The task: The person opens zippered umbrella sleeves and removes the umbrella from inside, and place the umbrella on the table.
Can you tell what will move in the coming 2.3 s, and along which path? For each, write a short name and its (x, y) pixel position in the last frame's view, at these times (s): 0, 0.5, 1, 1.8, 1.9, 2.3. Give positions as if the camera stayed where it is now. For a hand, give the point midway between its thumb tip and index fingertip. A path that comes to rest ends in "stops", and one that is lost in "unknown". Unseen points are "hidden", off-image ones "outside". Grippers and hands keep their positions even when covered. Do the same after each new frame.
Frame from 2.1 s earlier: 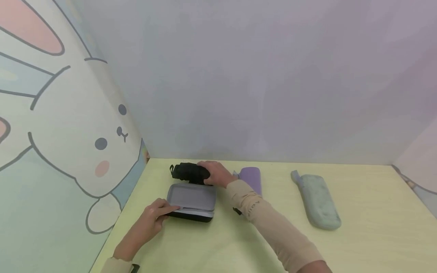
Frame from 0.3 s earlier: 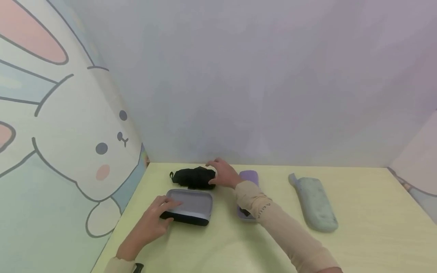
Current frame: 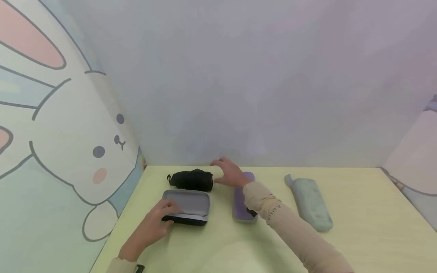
left hand: (174, 221) (184, 220) (208, 207) (248, 206) stops
right hand: (211, 175) (224, 170) (238, 166) (250, 165) (248, 166) (244, 170)

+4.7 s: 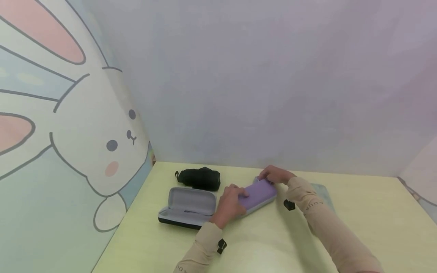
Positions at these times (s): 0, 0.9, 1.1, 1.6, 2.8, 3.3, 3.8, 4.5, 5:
right hand: (265, 182) (265, 181) (267, 181) (270, 182) (276, 186) (277, 187) (278, 188) stops

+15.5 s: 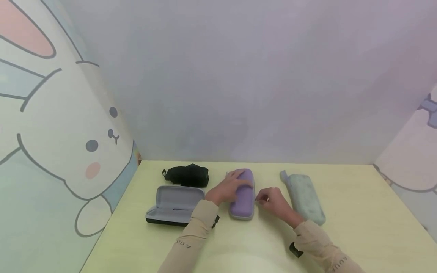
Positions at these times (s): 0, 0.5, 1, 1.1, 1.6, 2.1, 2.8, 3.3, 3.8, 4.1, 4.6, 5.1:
left hand: (243, 195) (244, 194) (242, 194) (242, 195) (238, 189) (235, 186) (234, 187) (235, 189) stops
right hand: (260, 204) (262, 205) (266, 206) (268, 206) (270, 206) (273, 207) (276, 207) (278, 207) stops

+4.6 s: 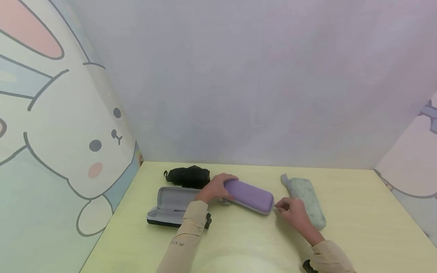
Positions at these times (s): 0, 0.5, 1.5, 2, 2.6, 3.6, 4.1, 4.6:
right hand: (280, 211) (281, 212) (277, 215) (274, 216) (269, 216) (256, 216) (246, 217) (243, 218)

